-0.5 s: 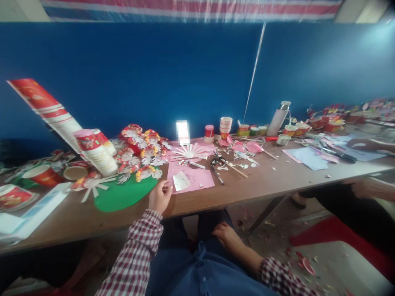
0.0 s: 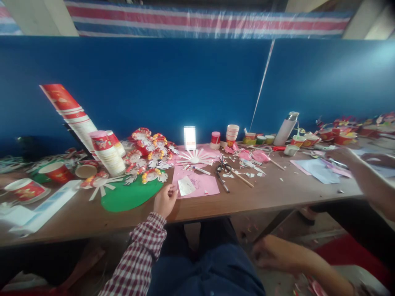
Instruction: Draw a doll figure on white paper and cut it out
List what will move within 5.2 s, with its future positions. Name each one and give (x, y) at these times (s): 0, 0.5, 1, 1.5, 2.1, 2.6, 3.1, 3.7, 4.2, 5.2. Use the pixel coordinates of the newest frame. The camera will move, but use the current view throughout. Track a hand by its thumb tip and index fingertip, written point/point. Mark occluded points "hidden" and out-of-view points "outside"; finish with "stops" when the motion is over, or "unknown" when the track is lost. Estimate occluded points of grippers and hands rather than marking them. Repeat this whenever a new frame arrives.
black-handled scissors: (225, 169) (222, 164) (220, 159) (222, 160) (221, 159) (217, 162) (215, 164) (216, 161) (222, 155) (222, 157)
left hand: (177, 190)/(176, 186) (176, 191)/(176, 186) (176, 191)/(175, 187) (177, 192)/(176, 187) (178, 191)/(178, 188) (188, 177)/(188, 177) (210, 154)/(208, 156) (204, 144)/(202, 144) (202, 153)/(201, 150) (178, 182)/(176, 185)
right hand: (265, 261)/(257, 261) (218, 165)/(220, 162) (221, 166)/(220, 163) (223, 163)/(222, 161) (222, 157)/(223, 157) (219, 161)/(218, 155) (216, 163)/(214, 157) (217, 161)/(215, 159) (221, 155)/(219, 153) (221, 157)/(221, 157)

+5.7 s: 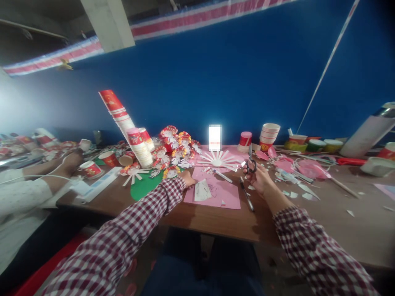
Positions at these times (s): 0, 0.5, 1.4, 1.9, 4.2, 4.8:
black-handled scissors: (250, 163) (250, 164) (250, 163) (247, 164) (223, 168) (222, 169)
white paper piece with drawing: (202, 191) (201, 191) (203, 182) (204, 180) (211, 166) (211, 168)
left hand: (199, 181)/(193, 186) (198, 180)/(196, 179) (199, 171)/(197, 174) (199, 169)/(196, 173) (207, 161)/(210, 164) (213, 170)/(213, 169)
right hand: (247, 164)/(248, 164) (248, 162)/(247, 163) (247, 162)/(248, 164) (245, 163)/(244, 164) (217, 171)/(219, 167) (217, 172)/(219, 167)

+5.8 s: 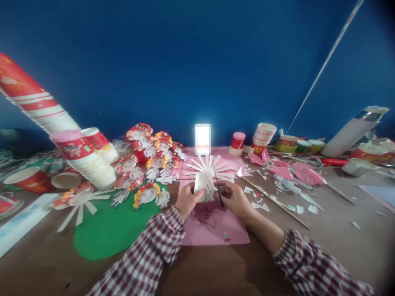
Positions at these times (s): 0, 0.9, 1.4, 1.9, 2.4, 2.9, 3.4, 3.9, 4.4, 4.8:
black-handled scissors: (219, 190) (217, 192) (212, 196) (210, 196) (211, 195) (211, 199) (212, 202) (215, 211) (214, 221) (214, 218)
white paper piece with drawing: (204, 186) (193, 181) (193, 182) (194, 183) (189, 179) (189, 176) (189, 176) (189, 175) (190, 177) (192, 177)
left hand: (207, 190)/(207, 187) (198, 180)/(198, 177) (198, 180)/(199, 179) (199, 181)/(201, 181) (196, 179)/(193, 178) (192, 178)/(190, 176) (192, 178)/(192, 175) (192, 178)/(192, 174) (193, 179)/(193, 174) (194, 181)/(194, 179)
right hand: (214, 196)/(213, 185) (211, 197)/(211, 192) (206, 205)/(207, 202) (204, 207)/(205, 200) (207, 203)/(207, 199) (207, 210)/(207, 198) (218, 212)/(211, 203) (227, 216)/(216, 208) (228, 230)/(211, 209) (228, 220)/(217, 210)

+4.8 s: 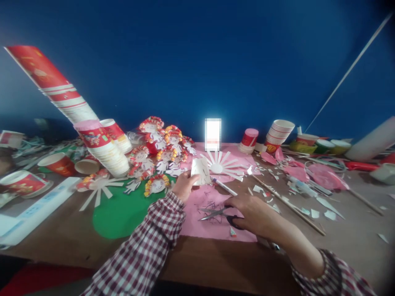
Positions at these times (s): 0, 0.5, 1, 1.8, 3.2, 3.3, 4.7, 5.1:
white paper piece with drawing: (201, 171) (202, 173) (206, 177) (201, 196) stops
left hand: (202, 175)/(202, 173) (203, 177)/(203, 176) (208, 183)/(207, 177) (199, 199)/(194, 189) (183, 230)/(185, 221) stops
right hand: (235, 216)/(224, 206) (229, 220)/(221, 210) (232, 196)/(226, 187) (241, 184)/(238, 182) (260, 211)/(264, 210) (264, 206)/(266, 207) (265, 181)/(266, 183) (266, 181)/(266, 182)

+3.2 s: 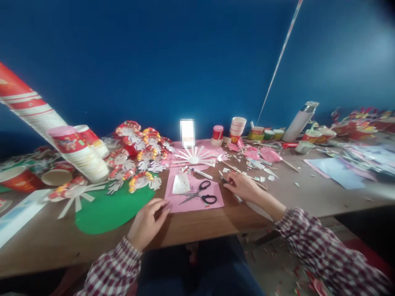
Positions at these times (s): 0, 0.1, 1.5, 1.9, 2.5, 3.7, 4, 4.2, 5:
right hand: (227, 184)/(230, 183) (229, 180)/(231, 180) (230, 163)/(231, 165) (231, 163)/(232, 165) unknown

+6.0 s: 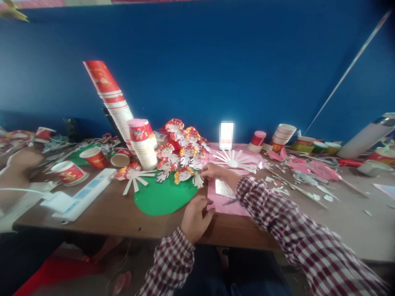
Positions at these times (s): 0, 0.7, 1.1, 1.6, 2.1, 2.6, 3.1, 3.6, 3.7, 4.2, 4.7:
small white paper doll cutout: hidden hidden (195, 162) (216, 163) (226, 180) (224, 179) (224, 181) (226, 184) stops
left hand: (213, 208)/(214, 204) (213, 208)/(214, 203) (213, 208)/(214, 203) (214, 208)/(216, 204) (213, 193)/(216, 190) (220, 179)/(223, 177) (223, 186)/(224, 185) (222, 187)/(224, 184) (223, 186)/(224, 184) (222, 186)/(225, 181) (222, 186)/(224, 179)
right hand: (203, 177)/(205, 178) (201, 162)/(199, 163) (198, 163)/(196, 164) (218, 162)/(218, 162) (231, 180)/(233, 178) (228, 182)/(230, 182) (227, 182)/(230, 182) (236, 188)/(234, 189) (236, 190)/(233, 191) stops

